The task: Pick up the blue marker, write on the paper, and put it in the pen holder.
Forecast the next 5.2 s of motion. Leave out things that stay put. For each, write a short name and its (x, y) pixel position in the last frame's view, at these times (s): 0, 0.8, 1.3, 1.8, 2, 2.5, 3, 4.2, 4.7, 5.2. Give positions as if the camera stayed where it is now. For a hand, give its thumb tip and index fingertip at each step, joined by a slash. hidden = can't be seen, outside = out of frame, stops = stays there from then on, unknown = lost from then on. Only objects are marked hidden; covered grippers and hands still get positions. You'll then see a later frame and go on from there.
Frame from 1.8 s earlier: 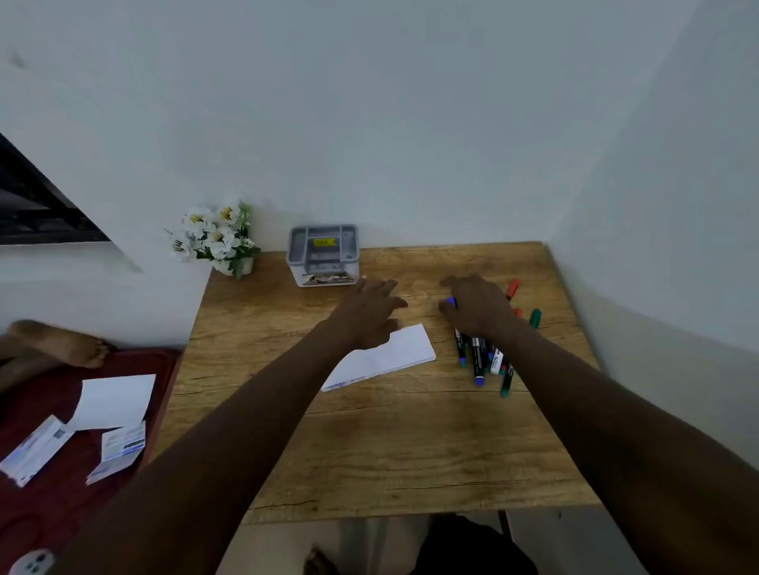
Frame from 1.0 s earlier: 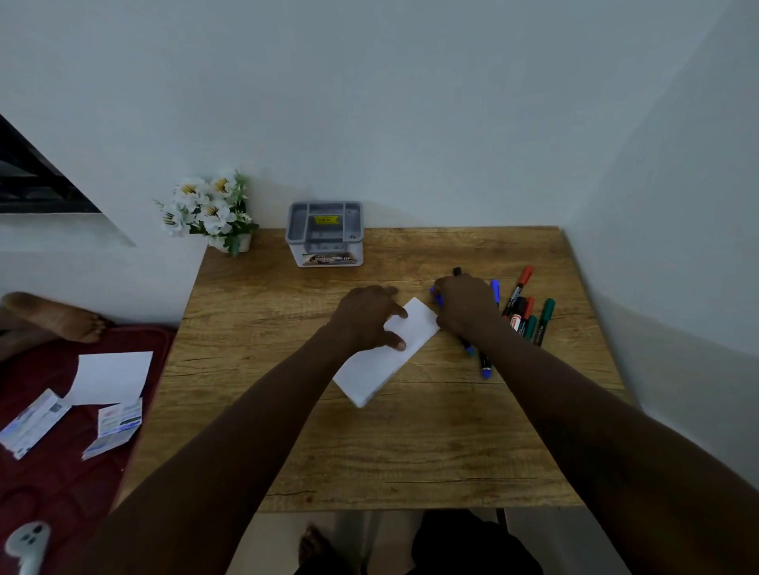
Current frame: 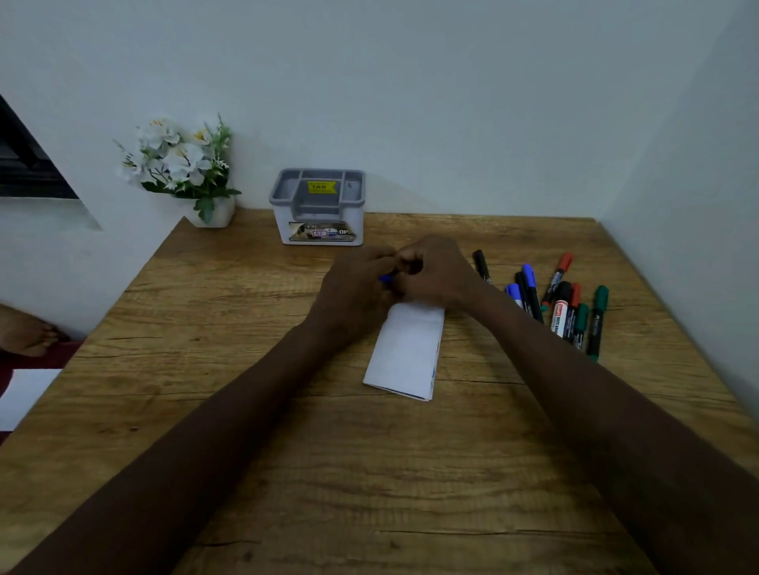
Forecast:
blue marker: (401, 276) (417, 292) (419, 274) (440, 300) (433, 299) (448, 300) (420, 314) (415, 326) (415, 322) (415, 318)
left hand: (396, 294)/(400, 273) (386, 284)/(392, 269) (392, 278)/(389, 291) (391, 305)/(376, 326) (387, 304)/(372, 329) (387, 347)/(381, 315) (378, 357)/(378, 295) (373, 363)/(380, 297) (374, 364)/(385, 309) (375, 364)/(384, 313)
right hand: (401, 281)/(407, 285) (428, 253)/(410, 270) (426, 237)/(409, 270) (407, 280)/(398, 320) (403, 279)/(395, 314) (406, 298)/(404, 299) (391, 338)/(390, 341) (388, 352)/(386, 355) (388, 346)/(387, 349) (387, 341)/(388, 343)

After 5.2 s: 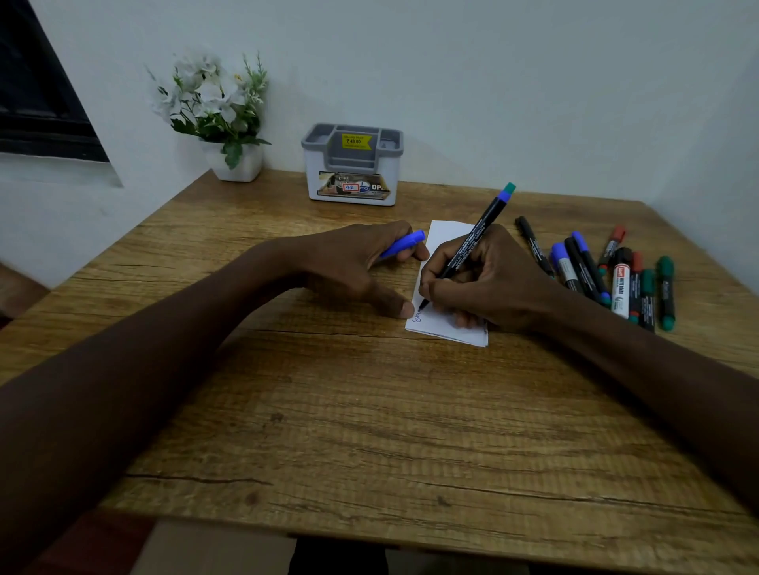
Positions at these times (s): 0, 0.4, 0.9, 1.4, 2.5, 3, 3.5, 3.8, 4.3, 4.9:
blue marker: (468, 245) (472, 243) (470, 241) (493, 224) (447, 236) (440, 218) (399, 135) (373, 78) (389, 116) (393, 114)
left hand: (414, 305)/(424, 258) (415, 308)/(409, 261) (413, 306)/(417, 263) (421, 247)/(414, 259) (412, 244)/(404, 260) (414, 212)/(407, 210) (382, 114)/(383, 114) (367, 66)/(364, 58) (400, 119)/(382, 123) (462, 180)/(462, 174)
right hand: (428, 283)/(428, 286) (431, 282)/(430, 286) (428, 278)/(429, 284) (440, 239)/(449, 240) (456, 233)/(449, 230) (452, 230)/(447, 213) (439, 239)/(462, 188) (430, 250)/(431, 242) (427, 254)/(427, 249) (430, 248)/(431, 257)

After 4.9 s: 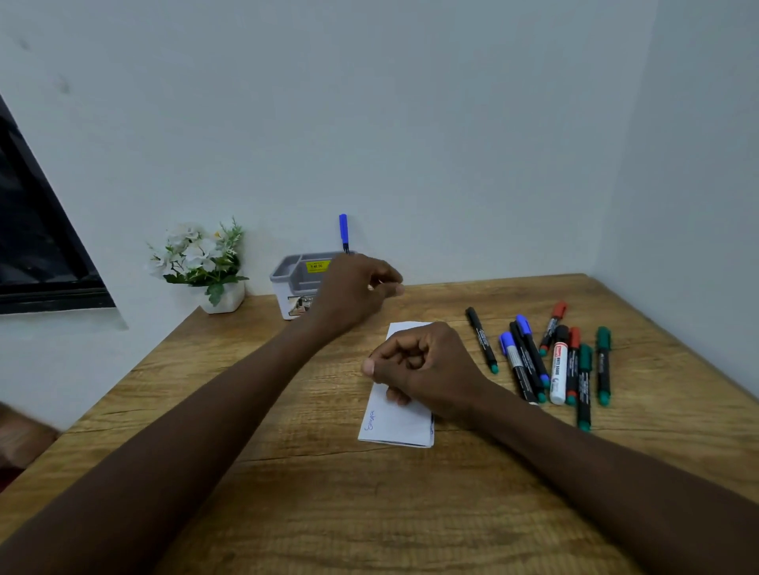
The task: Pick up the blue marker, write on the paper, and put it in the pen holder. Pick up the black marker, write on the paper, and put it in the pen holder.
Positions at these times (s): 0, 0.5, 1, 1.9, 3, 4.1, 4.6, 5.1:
black marker: (482, 340) (466, 332) (451, 323) (398, 364) (407, 354) (394, 359) (387, 365) (385, 366)
right hand: (368, 363)/(373, 369) (374, 366)/(382, 383) (372, 360)/(380, 380) (379, 339)/(379, 389) (381, 337)/(386, 379) (381, 395)/(377, 397) (371, 401)/(374, 406) (371, 403)/(373, 408)

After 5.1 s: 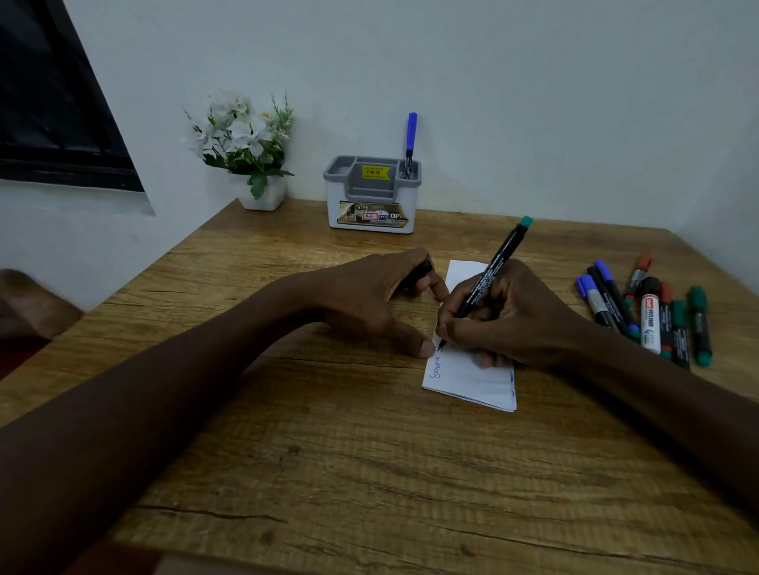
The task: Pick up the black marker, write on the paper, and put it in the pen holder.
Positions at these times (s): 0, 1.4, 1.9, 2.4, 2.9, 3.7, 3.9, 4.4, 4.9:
black marker: (487, 280) (489, 269) (493, 263) (517, 256) (464, 270) (459, 250) (416, 198) (339, 129) (349, 143)
left hand: (437, 346)/(428, 292) (436, 344)/(432, 295) (436, 344)/(433, 299) (426, 277)/(434, 278) (428, 282)/(439, 273) (433, 238)/(422, 225) (392, 165)/(385, 159) (334, 117)/(330, 105) (343, 144)/(332, 132)
right hand: (444, 322)/(446, 328) (444, 311)/(449, 316) (449, 302)/(449, 305) (495, 243)/(473, 256) (469, 271)/(467, 272) (466, 266)/(461, 245) (454, 276)/(457, 240) (447, 293)/(447, 266) (444, 293)/(446, 269)

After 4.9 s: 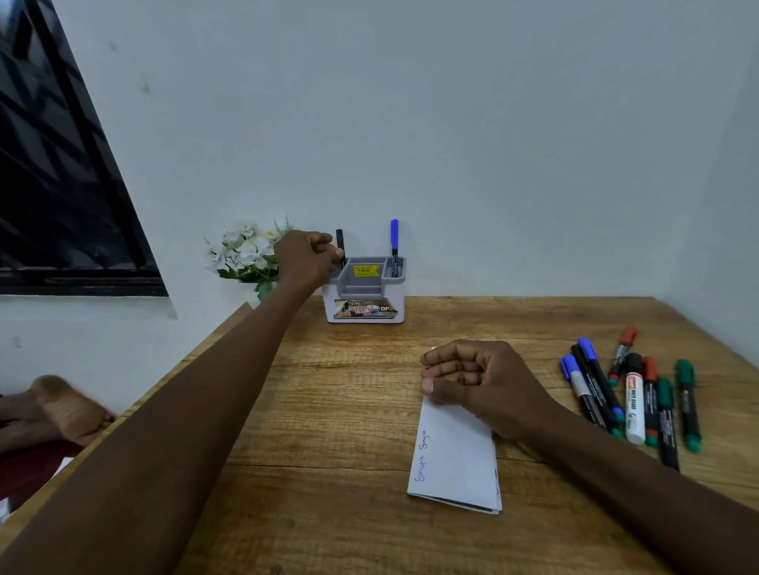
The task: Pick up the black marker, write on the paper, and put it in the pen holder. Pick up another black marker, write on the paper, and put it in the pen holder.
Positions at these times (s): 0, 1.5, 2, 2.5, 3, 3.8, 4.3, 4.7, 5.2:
black marker: (595, 388) (590, 389) (584, 384) (518, 326) (482, 348) (490, 361) (490, 365) (472, 356) (467, 363)
left hand: (334, 251)/(325, 241) (563, 340)/(598, 352) (546, 337)/(569, 349) (482, 305)/(493, 304) (437, 356)/(445, 350) (400, 344)/(377, 369) (417, 432)/(400, 385) (427, 445)/(409, 388) (424, 444)/(411, 388)
right hand: (424, 389)/(426, 364) (430, 388)/(441, 355) (426, 390)/(436, 360) (430, 384)/(430, 371) (453, 319)/(445, 385) (448, 361)/(438, 384) (445, 399)/(441, 395) (436, 392)/(442, 402) (431, 402)/(434, 408)

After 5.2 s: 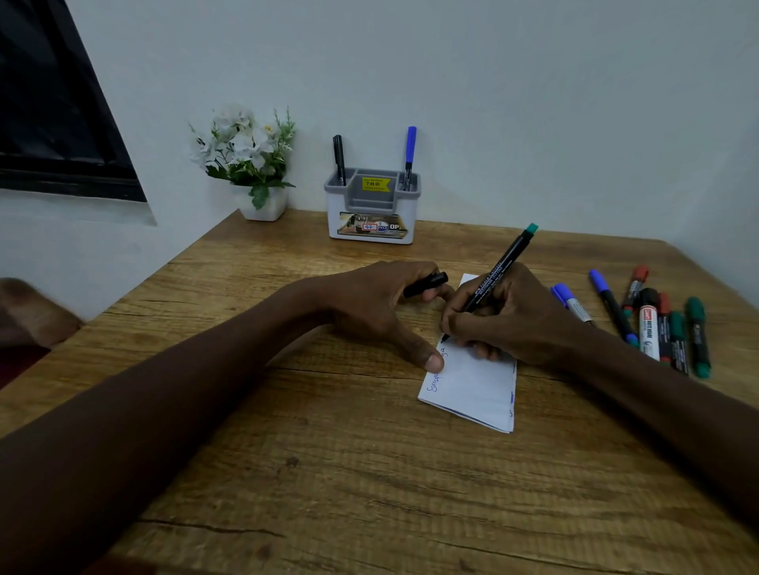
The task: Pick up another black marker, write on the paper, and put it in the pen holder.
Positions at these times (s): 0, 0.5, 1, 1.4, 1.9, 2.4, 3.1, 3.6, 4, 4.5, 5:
black marker: (491, 281) (491, 278) (491, 274) (493, 273) (492, 270) (523, 256) (468, 278) (465, 272) (433, 241) (318, 136) (343, 168)
left hand: (440, 357)/(429, 302) (443, 357)/(426, 304) (442, 356)/(427, 304) (442, 356)/(425, 303) (438, 357)/(424, 303) (452, 305)/(439, 305) (431, 283)/(432, 296) (437, 273)/(435, 275) (418, 219)/(416, 220) (308, 131)/(308, 117) (353, 156)/(338, 152)
right hand: (448, 318)/(450, 324) (449, 314)/(452, 322) (449, 312)/(454, 319) (450, 310)/(455, 319) (450, 307)/(453, 315) (470, 268)/(480, 266) (468, 275)/(469, 277) (469, 278)/(467, 268) (459, 282)/(455, 244) (450, 294)/(446, 268) (451, 297)/(448, 272)

